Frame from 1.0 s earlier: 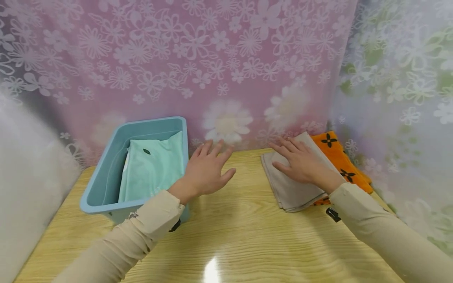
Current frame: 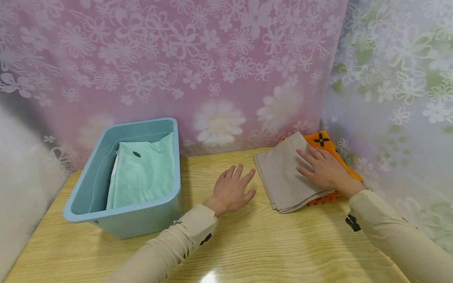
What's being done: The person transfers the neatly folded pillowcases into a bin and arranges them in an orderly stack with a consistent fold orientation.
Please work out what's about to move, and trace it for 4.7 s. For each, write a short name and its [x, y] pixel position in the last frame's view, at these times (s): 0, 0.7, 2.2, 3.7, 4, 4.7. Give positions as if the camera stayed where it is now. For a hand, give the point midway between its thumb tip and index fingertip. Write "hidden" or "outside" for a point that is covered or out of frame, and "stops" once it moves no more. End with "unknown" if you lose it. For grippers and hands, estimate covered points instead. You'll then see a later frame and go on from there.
folded beige pillowcase: [292, 173] [292, 173] [294, 171] [285, 162] [280, 157] [253, 142]
left hand: [260, 180] [269, 185] [269, 169] [267, 163] [262, 156] [237, 137]
right hand: [301, 161] [305, 157] [305, 158] [301, 150] [296, 146] [274, 129]

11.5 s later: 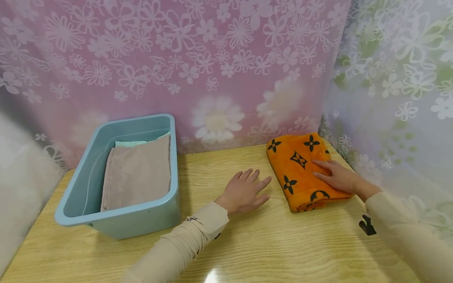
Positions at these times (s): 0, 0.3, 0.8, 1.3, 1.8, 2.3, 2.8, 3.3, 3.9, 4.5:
orange patterned pillowcase: [306, 171] [294, 177] [270, 192] [253, 205] [252, 206] [252, 206] [251, 207] [251, 208] [252, 203] [244, 173]
left hand: [275, 187] [257, 192] unknown
right hand: [317, 167] [303, 174] [280, 188] [261, 201] [272, 190] [290, 185] [276, 191] [265, 197] [269, 191] [266, 161]

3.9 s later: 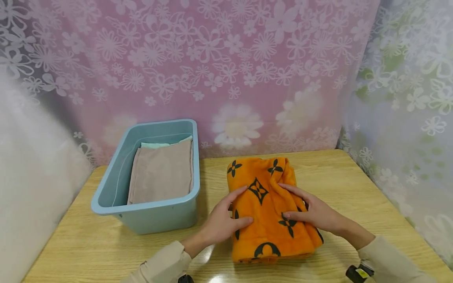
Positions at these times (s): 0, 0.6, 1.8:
orange patterned pillowcase: [270, 208] [266, 177] [176, 139]
left hand: [256, 201] [247, 169] [159, 129]
right hand: [287, 197] [287, 167] [200, 126]

